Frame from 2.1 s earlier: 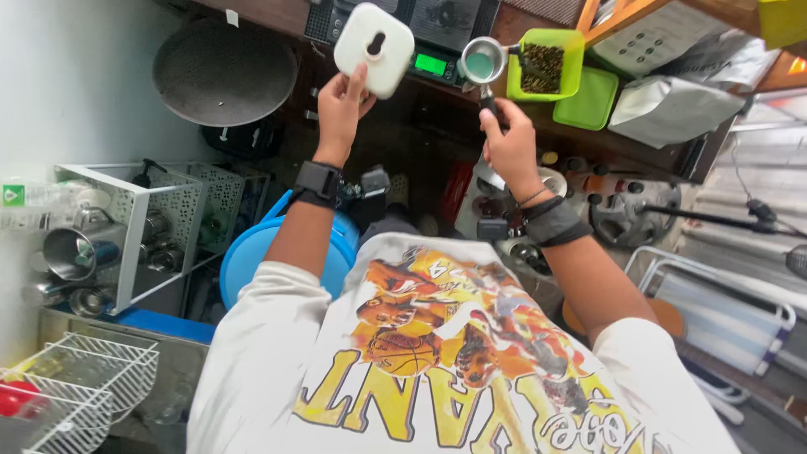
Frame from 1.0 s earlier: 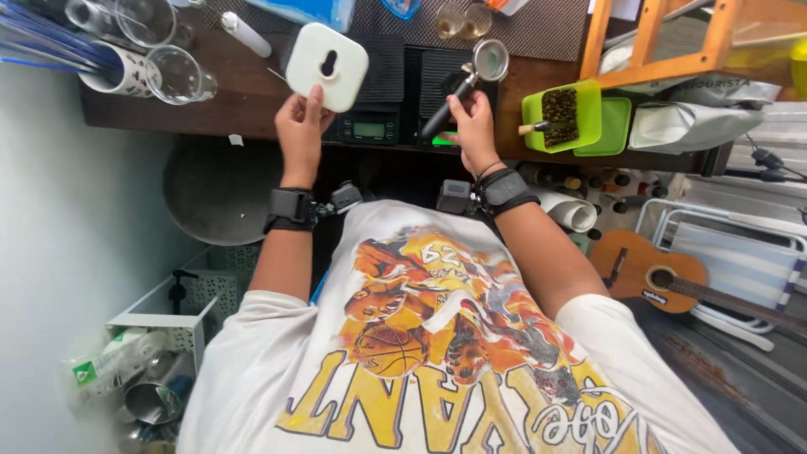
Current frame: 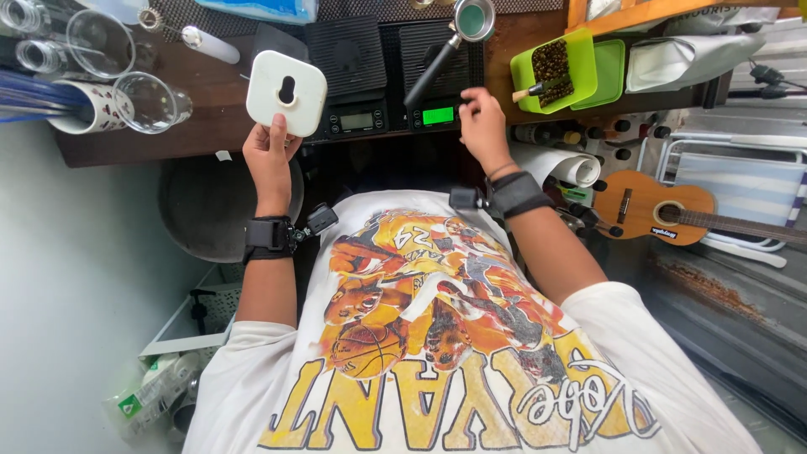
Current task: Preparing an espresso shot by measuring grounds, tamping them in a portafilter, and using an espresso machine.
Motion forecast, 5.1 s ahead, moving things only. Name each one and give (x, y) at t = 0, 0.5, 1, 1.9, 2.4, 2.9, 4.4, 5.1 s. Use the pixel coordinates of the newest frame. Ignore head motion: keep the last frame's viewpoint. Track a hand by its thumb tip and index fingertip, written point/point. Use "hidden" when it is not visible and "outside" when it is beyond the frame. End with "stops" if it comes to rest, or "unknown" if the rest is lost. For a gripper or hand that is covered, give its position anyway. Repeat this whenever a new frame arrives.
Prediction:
white square coffee grounds container: (286, 97) (329, 77) (335, 78) (286, 96) (304, 60) (357, 37) (414, 50) (417, 43)
white square lid with keyhole opening: (286, 92) (331, 72) (338, 73) (348, 44) (396, 55) stops
long black spoon with brush end: (535, 90) (535, 90) (535, 90) (535, 90) (535, 90) (567, 89) (501, 58) (495, 51)
left hand: (275, 116)/(288, 130) (316, 94)/(324, 113) (327, 105)/(326, 121) (286, 131)/(278, 121) (291, 92)/(265, 69) (350, 76)/(335, 46) (423, 92)/(371, 34) (423, 81)/(379, 41)
right hand: (462, 107)/(464, 96) (461, 132)/(456, 110) (444, 115)/(438, 96) (344, 81)/(371, 28) (545, 67)/(545, 55) (559, 93)/(559, 79) (520, 53)/(504, 49) (527, 44)/(513, 40)

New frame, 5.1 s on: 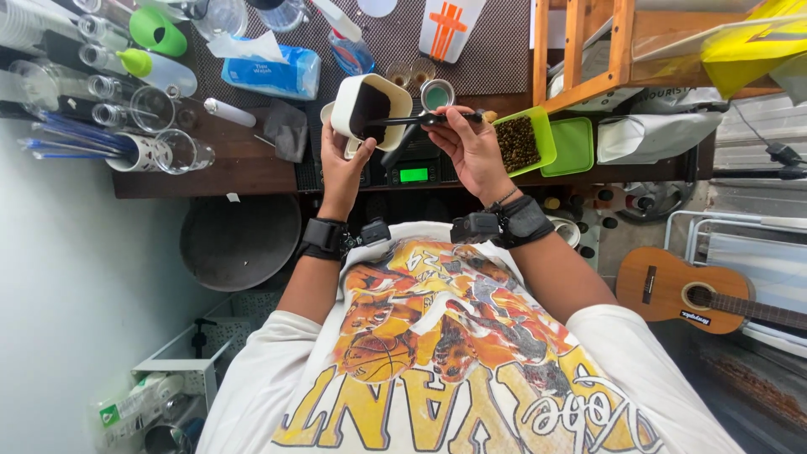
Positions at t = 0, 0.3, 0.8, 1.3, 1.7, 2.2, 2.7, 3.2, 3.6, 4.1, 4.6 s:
white square coffee grounds container: (371, 112) (377, 110) (387, 105) (363, 106) (344, 121) (332, 128) (327, 131) (376, 130) (382, 126) (386, 129) (371, 123)
long black spoon with brush end: (429, 119) (454, 116) (480, 112) (492, 111) (473, 125) (488, 110) (488, 111) (439, 136) (439, 141) (458, 131) (503, 113)
left hand: (372, 140)/(343, 110) (376, 137)/(353, 109) (385, 129)/(367, 107) (360, 130)/(341, 110) (342, 144)/(324, 127) (333, 152)/(313, 134) (329, 158)/(306, 138) (372, 162)/(346, 119) (381, 158)/(351, 117) (384, 157)/(358, 123) (371, 146)/(350, 129)
right hand: (454, 113)/(443, 111) (485, 114)/(471, 111) (511, 116)/(502, 112) (520, 114)/(511, 110) (475, 135)/(474, 126) (509, 113)/(503, 107) (506, 113)/(500, 108) (441, 141)/(440, 132) (453, 135)/(447, 134) (488, 127)/(475, 125) (535, 117)/(525, 113)

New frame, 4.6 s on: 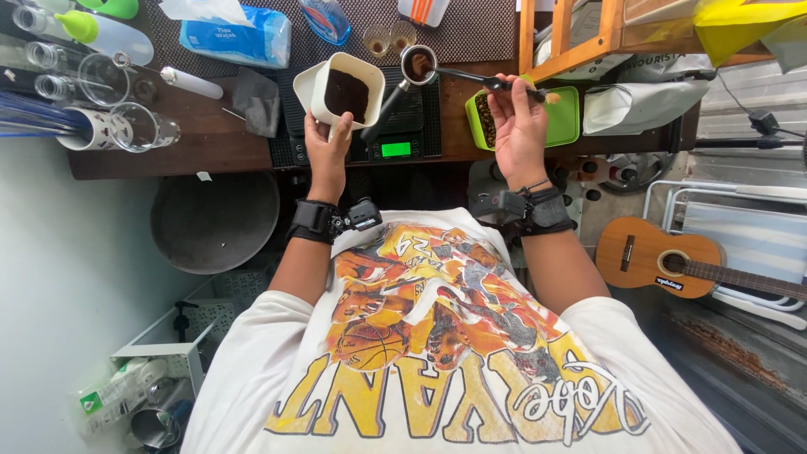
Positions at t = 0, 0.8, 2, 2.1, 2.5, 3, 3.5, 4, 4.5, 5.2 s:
white square coffee grounds container: (347, 92) (324, 102) (323, 109) (324, 109) (331, 106) (341, 112) (351, 111) (349, 107) (329, 101) (321, 111)
long black spoon with brush end: (487, 81) (460, 92) (445, 114) (447, 108) (456, 105) (408, 129) (408, 127) (430, 109) (486, 75) (449, 101)
left hand: (347, 117)/(325, 99) (324, 127)/(304, 109) (324, 135)/(303, 117) (325, 136)/(304, 117) (335, 134)/(306, 108) (344, 141)/(312, 104) (348, 142)/(319, 104) (347, 134)/(322, 105) (329, 126)/(307, 105) (321, 138)/(299, 117)
right hand: (521, 84)/(510, 81) (460, 105)/(461, 99) (468, 153)/(444, 141) (468, 152)/(445, 138) (479, 110)/(479, 95) (417, 139)/(419, 130) (418, 125)/(415, 119) (463, 101)/(454, 100) (519, 80)/(510, 77) (451, 119)/(452, 110)

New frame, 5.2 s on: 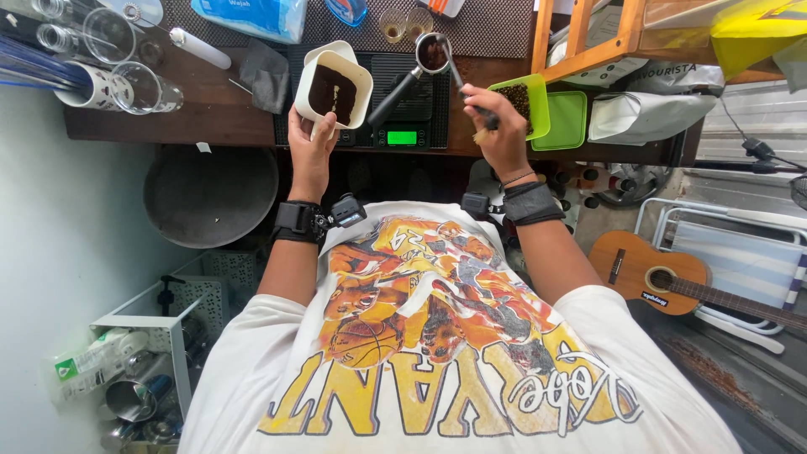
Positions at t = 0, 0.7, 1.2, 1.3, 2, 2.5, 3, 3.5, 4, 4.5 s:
white square coffee grounds container: (333, 91) (368, 87) (373, 83) (376, 83) (372, 80) (351, 75) (339, 60) (338, 53) (337, 52) (331, 53)
long black spoon with brush end: (464, 91) (432, 86) (426, 98) (425, 94) (475, 87) (473, 86) (439, 93) (430, 92) (431, 93) (433, 85)
left hand: (330, 117)/(309, 95) (365, 115)/(340, 76) (373, 114)/(339, 68) (376, 114)/(342, 69) (370, 106)/(344, 71) (349, 100)/(323, 72) (330, 84)/(313, 51) (324, 76)/(316, 42) (322, 76)/(314, 41) (316, 77)/(309, 43)
right hand: (464, 110)/(467, 101) (445, 88)/(444, 82) (440, 95)/(435, 91) (446, 90)/(437, 90) (507, 92)/(499, 89) (486, 88)/(489, 85) (439, 115)/(438, 105) (431, 113)/(434, 102) (432, 110)/(435, 103) (439, 96)/(445, 92)

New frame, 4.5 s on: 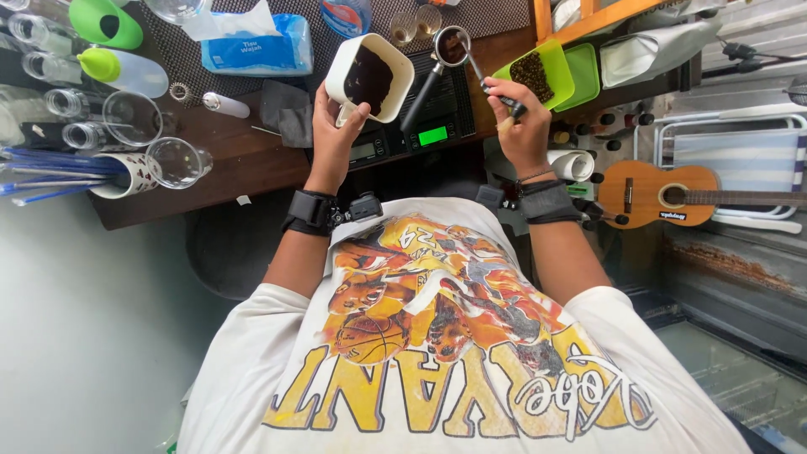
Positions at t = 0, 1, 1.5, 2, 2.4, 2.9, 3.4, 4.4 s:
white square coffee grounds container: (369, 78) (378, 83) (378, 104) (387, 110) (392, 109) (413, 102) (422, 90) (392, 83)
long black spoon with brush end: (485, 83) (544, 33) (504, 89) (484, 102) (525, 76) (507, 103) (478, 95) (534, 56)
left hand: (365, 106)/(341, 74) (378, 110)/(352, 90) (379, 130)/(352, 113) (390, 134)/(363, 117) (396, 134)/(366, 115) (419, 128)/(378, 98) (428, 116)/(387, 84) (387, 107)/(371, 91)
right hand: (493, 92)/(499, 87) (586, 27)/(573, 25) (516, 110)/(518, 102) (503, 133)/(487, 132) (526, 100)/(528, 94) (527, 107)/(529, 84) (507, 81)/(499, 81) (570, 54)/(556, 55)

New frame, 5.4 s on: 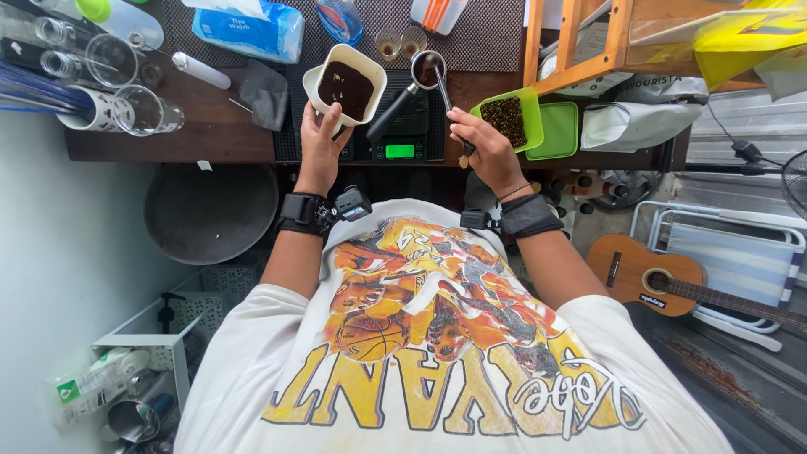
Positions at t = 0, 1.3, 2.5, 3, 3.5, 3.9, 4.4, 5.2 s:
white square coffee grounds container: (348, 86) (350, 86) (351, 84) (348, 82) (350, 78) (363, 80) (370, 69) (353, 54)
long black spoon with brush end: (450, 110) (494, 87) (499, 87) (499, 83) (468, 76) (421, 91) (423, 90) (496, 82)
left hand: (336, 107)/(326, 90) (339, 107)/(329, 90) (340, 105)/(328, 88) (336, 105)/(328, 87) (338, 103)/(328, 80) (358, 113)/(332, 64) (363, 101)/(342, 47) (338, 78)/(330, 60)
right hand: (457, 135)/(452, 124) (524, 88)/(519, 90) (527, 89)/(523, 97) (530, 85)/(524, 95) (508, 74)/(512, 62) (435, 95)/(448, 88) (452, 92)/(452, 92) (527, 95)/(523, 92)

